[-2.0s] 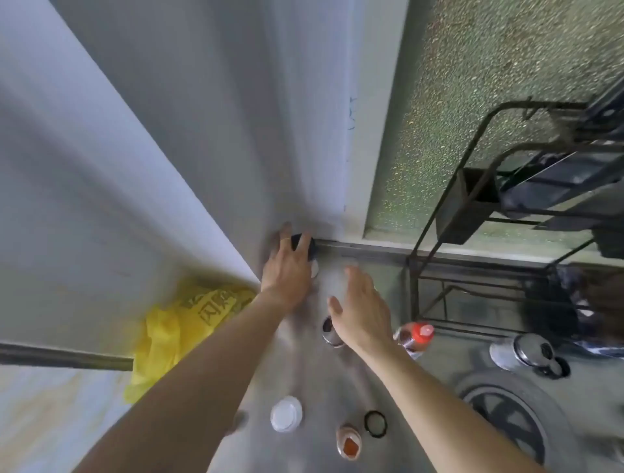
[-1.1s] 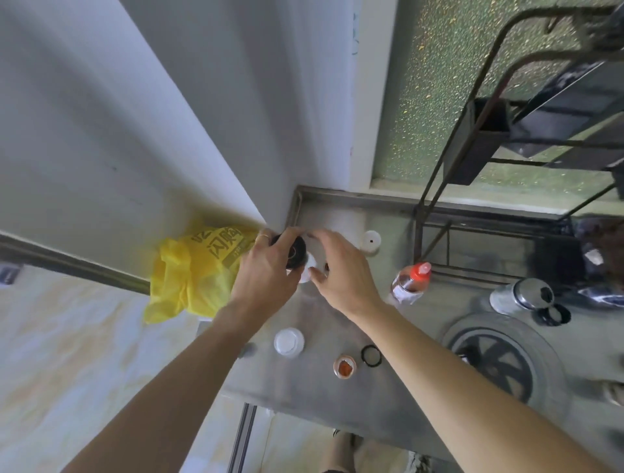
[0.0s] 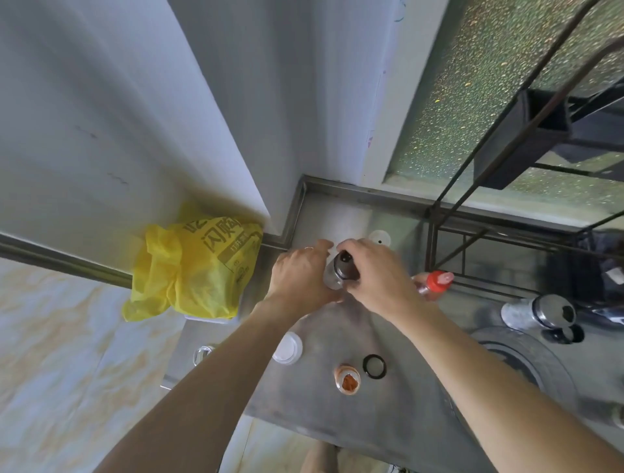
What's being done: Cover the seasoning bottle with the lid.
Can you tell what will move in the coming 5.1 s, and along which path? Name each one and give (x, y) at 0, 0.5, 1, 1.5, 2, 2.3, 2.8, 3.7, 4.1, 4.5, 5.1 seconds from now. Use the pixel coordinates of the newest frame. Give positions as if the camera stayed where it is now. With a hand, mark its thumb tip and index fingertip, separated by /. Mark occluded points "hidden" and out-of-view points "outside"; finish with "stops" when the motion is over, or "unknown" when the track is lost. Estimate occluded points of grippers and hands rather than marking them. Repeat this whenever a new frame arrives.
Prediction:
black-topped salt grinder: hidden hidden (302, 294) (288, 296) (300, 276) (309, 272) (313, 280) stops
glass shaker with steel lid: (341, 269) (351, 250) (349, 294) (358, 294) stops
beige lid: (379, 239) (379, 239) (379, 239) (379, 239) (379, 239) (379, 239) (354, 270) (290, 350) (297, 373) (305, 377) (303, 376)
clear jar of white seasoning: (289, 348) (289, 348) (289, 348) (289, 348) (289, 348) (289, 348) (289, 348) (283, 355) (291, 373) (292, 376) (291, 387)
left hand: (346, 290)/(332, 243) (358, 267)/(345, 247) (311, 306)/(305, 274) (300, 314)/(292, 291) (312, 295)/(304, 279) (319, 292)/(310, 279) (315, 306)/(296, 255) (300, 365)/(278, 340) (315, 379)/(288, 355) (316, 388)/(288, 353) (316, 397)/(294, 365)
right hand: (342, 280)/(339, 251) (337, 261)/(354, 234) (344, 298)/(356, 280) (308, 297)/(277, 274) (290, 286)/(305, 254) (291, 278)/(321, 259) (378, 249)/(366, 225) (283, 363)/(286, 337) (289, 391)/(306, 367) (311, 393)/(283, 360) (290, 393)/(320, 357)

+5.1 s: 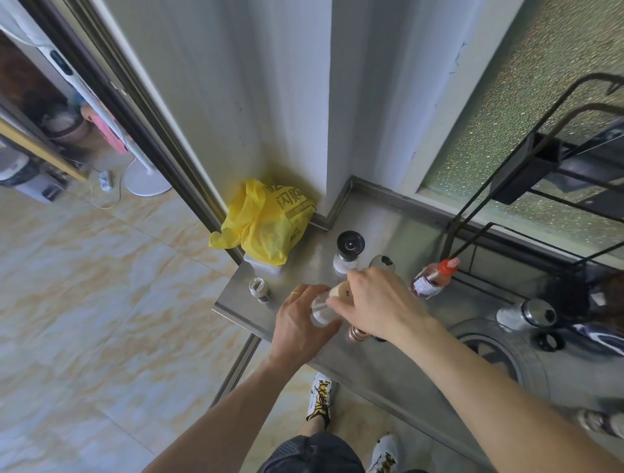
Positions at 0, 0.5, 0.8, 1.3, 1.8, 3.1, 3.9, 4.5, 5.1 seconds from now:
clear jar of white seasoning: (324, 309) (323, 304) (325, 302) (333, 297) (335, 298) (340, 299) stops
small jar of orange spice: (357, 335) (357, 335) (357, 335) (357, 335) (357, 335) (380, 331) (412, 339) (412, 336) (408, 332)
black screw cap: (379, 338) hidden hidden hidden hidden (408, 319) (449, 337) (442, 335) (435, 328)
left hand: (342, 317)/(331, 291) (341, 311)/(332, 286) (344, 307)/(333, 283) (342, 300)/(338, 285) (337, 305)/(334, 278) (396, 336)/(391, 320) (433, 344)/(436, 328) (433, 341)/(434, 326) (424, 333)/(424, 323)
right hand: (330, 299)/(353, 283) (334, 297)/(349, 276) (333, 298)/(341, 272) (340, 286)/(349, 270) (346, 290)/(350, 267) (403, 332)/(418, 318) (430, 336)/(459, 332) (430, 339)/(448, 325) (422, 328)/(439, 318)

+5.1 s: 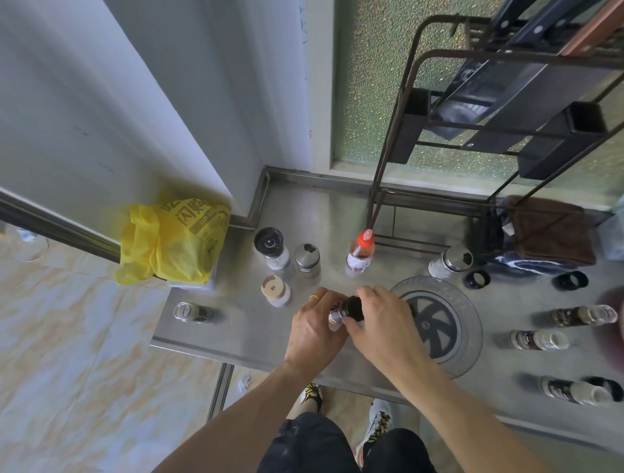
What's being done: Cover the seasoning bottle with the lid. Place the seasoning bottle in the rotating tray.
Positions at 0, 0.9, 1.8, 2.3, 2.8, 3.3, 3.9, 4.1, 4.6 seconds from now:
small jar of orange spice: (336, 316) (325, 306) (330, 305) stops
black screw cap: (352, 308) (327, 300) stops
small labeled spice jar: (190, 312) (190, 312) (395, 293) (395, 328) (430, 333) (444, 348) (429, 346) (425, 349) (411, 335)
black screw cap: (405, 313) (405, 313) (405, 313) (403, 307) (472, 323) (478, 340) (457, 340) (453, 341) (444, 334)
left hand: (347, 314)/(346, 304) (195, 318)/(173, 291) (417, 307)/(413, 279) (414, 340)/(409, 321) (450, 348)/(443, 322) (471, 357)/(468, 328) (459, 359)/(453, 330) (447, 360)/(447, 329) (433, 344)/(431, 321)
right hand: (341, 312)/(356, 297) (324, 318)/(330, 285) (454, 354)/(477, 327) (403, 316)/(406, 301) (472, 338)/(477, 309) (470, 349)/(477, 313) (449, 351)/(458, 327) (442, 344)/(454, 330) (436, 346)/(446, 328)

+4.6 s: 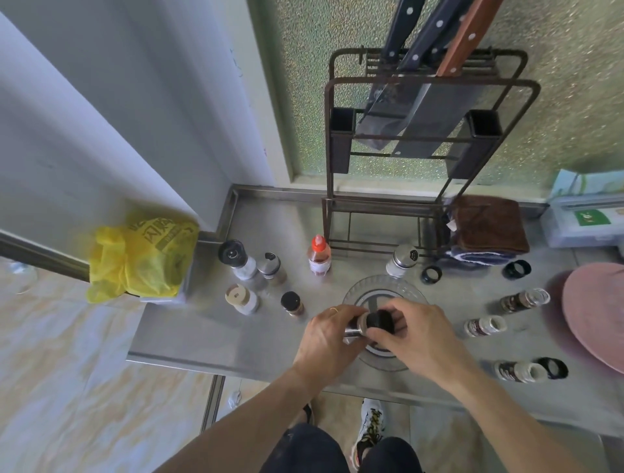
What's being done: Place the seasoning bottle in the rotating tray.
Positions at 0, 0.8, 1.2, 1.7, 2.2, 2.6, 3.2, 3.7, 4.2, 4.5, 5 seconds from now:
small labeled spice jar: (356, 327) (359, 318) (355, 322) (314, 337) (300, 344) (311, 330) stops
black screw cap: (379, 322) (382, 311) (376, 316) (323, 329) (305, 326) stops
small labeled spice jar: (521, 372) (521, 372) (521, 372) (521, 372) (521, 372) (521, 372) (521, 372) (546, 380) (504, 366) (471, 356) (443, 349)
black screw cap: (552, 368) (552, 368) (552, 368) (552, 368) (552, 368) (552, 368) (559, 369) outside (551, 370) (510, 355) (479, 350)
left hand: (370, 332)/(368, 311) (375, 325)/(375, 306) (371, 327)/(370, 306) (320, 342)/(324, 320) (310, 344)/(303, 319) (413, 357)/(420, 332) (539, 398)/(544, 360) (550, 392)/(560, 375) (520, 374)/(528, 357) (488, 363)/(490, 343) (456, 360)/(463, 334)
right hand: (367, 332)/(378, 316) (371, 320)/(384, 305) (367, 336)/(363, 300) (319, 337)/(319, 316) (320, 339)/(312, 306) (454, 371)/(462, 344) (562, 385)/(563, 356) (605, 392)/outside (538, 387)/(536, 352) (498, 378)/(497, 341) (464, 366)/(468, 331)

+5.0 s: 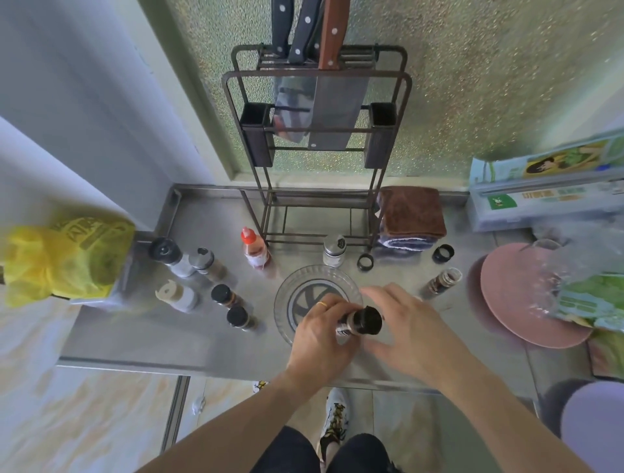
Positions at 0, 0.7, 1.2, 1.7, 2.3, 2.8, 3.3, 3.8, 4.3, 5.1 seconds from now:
small labeled spice jar: (347, 325) (354, 340) (382, 338) (385, 335) hidden hidden hidden hidden (383, 332) (383, 332)
black screw cap: (367, 321) (374, 336) (394, 331) (390, 325) hidden hidden (391, 326) stops
small labeled spice jar: (408, 306) (408, 306) (408, 306) (408, 306) (408, 306) (411, 306) (425, 281) (423, 282) (419, 286) (424, 282)
black screw cap: (443, 254) (443, 254) (443, 254) (443, 254) (443, 254) (440, 247) (459, 266) (454, 278) (450, 285) (457, 279)
left hand: (357, 334)/(363, 309) (365, 347)/(371, 325) (383, 341)/(398, 321) (374, 338)/(386, 319) (441, 305)/(427, 276) (412, 303)/(415, 291) (435, 293)/(440, 266) (436, 298)/(442, 268) (430, 299)/(443, 275) (440, 300)/(453, 268)
right hand: (356, 337)/(363, 305) (362, 347)/(367, 322) (385, 345)/(395, 326) (383, 338)/(394, 319) (464, 248)/(470, 245) (440, 250)/(446, 243) (461, 279)/(454, 252) (442, 287)/(453, 259) (466, 294)/(445, 276) (448, 288)/(464, 273)

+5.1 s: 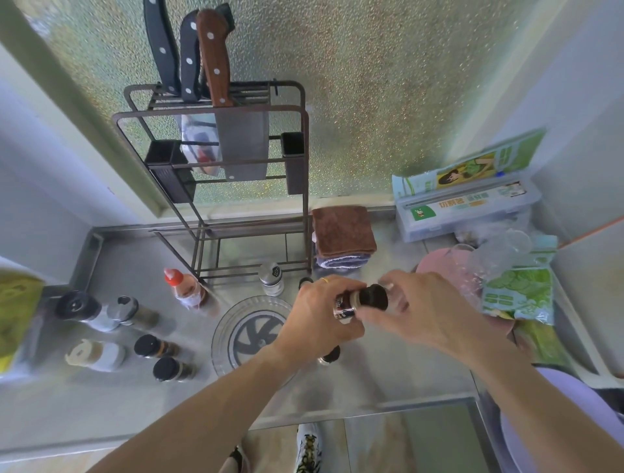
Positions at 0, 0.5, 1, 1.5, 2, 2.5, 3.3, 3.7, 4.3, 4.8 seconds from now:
small labeled spice jar: (345, 305) (341, 306) (339, 304) (334, 306) (330, 306) (334, 305) (341, 304) hidden hidden hidden
black screw cap: (372, 298) (364, 297) (363, 294) (343, 298) (331, 299) stops
small jar of dark spice: (381, 293) (381, 293) (381, 293) (381, 293) (381, 293) (381, 293) (395, 297) (386, 290) (381, 308) (383, 315)
black screw cap: (305, 283) (305, 283) (305, 283) (305, 283) (339, 276) (381, 267) (401, 291) (408, 285) (406, 302) (408, 309)
left hand: (360, 322)/(368, 288) (353, 319)/(362, 290) (352, 313)/(358, 289) (314, 307)/(332, 282) (311, 287)/(317, 279) (386, 275)/(380, 253) (402, 297)/(403, 288) (399, 300)/(402, 278) (394, 320)/(401, 298) (398, 325)/(406, 304)
right hand: (361, 311)/(379, 292) (358, 299)/(373, 281) (351, 301)/(366, 288) (333, 303)/(343, 289) (321, 305)/(331, 285) (384, 261)/(389, 254) (415, 298)/(395, 278) (399, 296)/(410, 270) (388, 303)/(411, 291) (395, 310)/(417, 301)

